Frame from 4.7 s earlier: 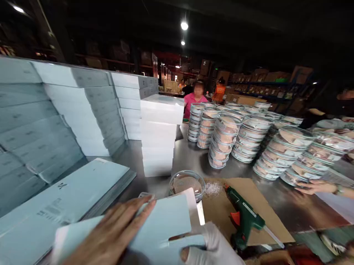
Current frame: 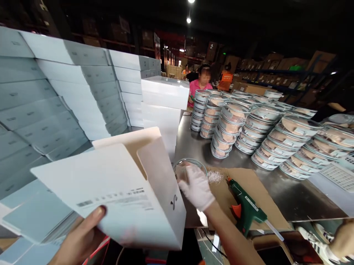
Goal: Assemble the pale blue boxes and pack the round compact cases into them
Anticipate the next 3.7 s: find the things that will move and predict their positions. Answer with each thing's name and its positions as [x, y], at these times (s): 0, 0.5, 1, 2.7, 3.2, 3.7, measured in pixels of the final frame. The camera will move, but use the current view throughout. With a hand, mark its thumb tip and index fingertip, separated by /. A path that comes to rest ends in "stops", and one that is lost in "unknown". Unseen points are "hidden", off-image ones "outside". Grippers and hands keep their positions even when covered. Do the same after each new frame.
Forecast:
pale blue box: hidden hidden [180, 202] [180, 187] [184, 189] [181, 194]
round clear compact case: [189, 173] [245, 159] [181, 187] hidden hidden hidden
right hand: [179, 177]/[184, 165] [256, 141]/[236, 145] [214, 194]/[218, 177] unknown

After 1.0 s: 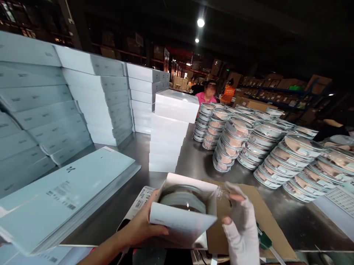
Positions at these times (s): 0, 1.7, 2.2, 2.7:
green hot glue gun: [262, 237] hidden hidden [247, 222]
pale blue box: [183, 219] [183, 203] [187, 206] [184, 211]
left hand: [168, 226]/[165, 186] [181, 213]/[186, 193] [175, 213]/[179, 193] [166, 228]/[177, 203]

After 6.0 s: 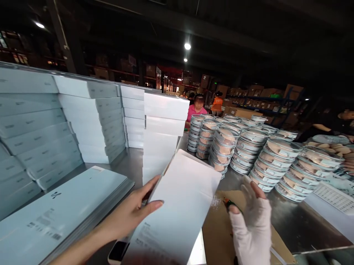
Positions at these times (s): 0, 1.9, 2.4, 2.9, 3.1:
green hot glue gun: [230, 206] hidden hidden hidden [236, 220]
pale blue box: [174, 213] [178, 258] [178, 259] outside outside
left hand: [160, 199]/[163, 173] outside/[173, 244] outside/[166, 245] outside/[156, 254] outside/[161, 254]

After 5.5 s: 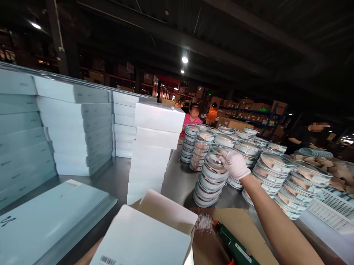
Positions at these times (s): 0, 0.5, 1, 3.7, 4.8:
pale blue box: hidden [169, 259] [165, 261] [164, 255] [183, 234]
round clear compact case: [218, 160] [227, 211] [162, 240] hidden hidden
right hand: [216, 151]/[218, 150] [234, 184]/[220, 169] outside/[200, 226] [217, 264]/[222, 222] outside/[191, 242]

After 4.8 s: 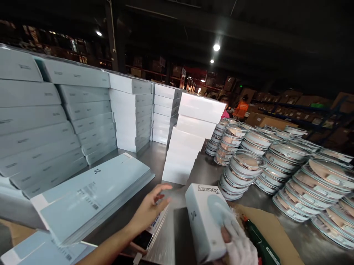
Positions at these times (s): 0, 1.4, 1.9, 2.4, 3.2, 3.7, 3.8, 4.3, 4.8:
pale blue box: [202, 108] hidden [153, 89] stops
pale blue box: [209, 219] hidden hidden hidden hidden [197, 214] [198, 203] [185, 175] [189, 178]
stack of pale blue boxes: [186, 149] hidden [149, 127] stops
pale blue box: [97, 191] [97, 191] [97, 191] [97, 191] [97, 191] [97, 191] [97, 191] [99, 186] [168, 234]
left hand: [173, 196]/[173, 188] [134, 139]/[133, 137] [127, 150]/[126, 147] [130, 159]/[128, 154] [129, 160]/[127, 155] [111, 156]/[107, 153] [105, 164]/[98, 160] [98, 160]/[88, 161] [162, 203]/[157, 201]

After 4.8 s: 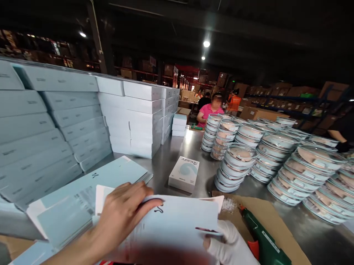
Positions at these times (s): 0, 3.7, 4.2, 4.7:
pale blue box: [166, 228] outside [185, 255] [203, 246]
left hand: [158, 200]/[154, 198] [176, 264]/[172, 241] [172, 227]/[172, 227] outside/[196, 214]
right hand: [203, 238]/[195, 223] [214, 258]/[210, 226] outside/[215, 233] [246, 256]/[233, 238]

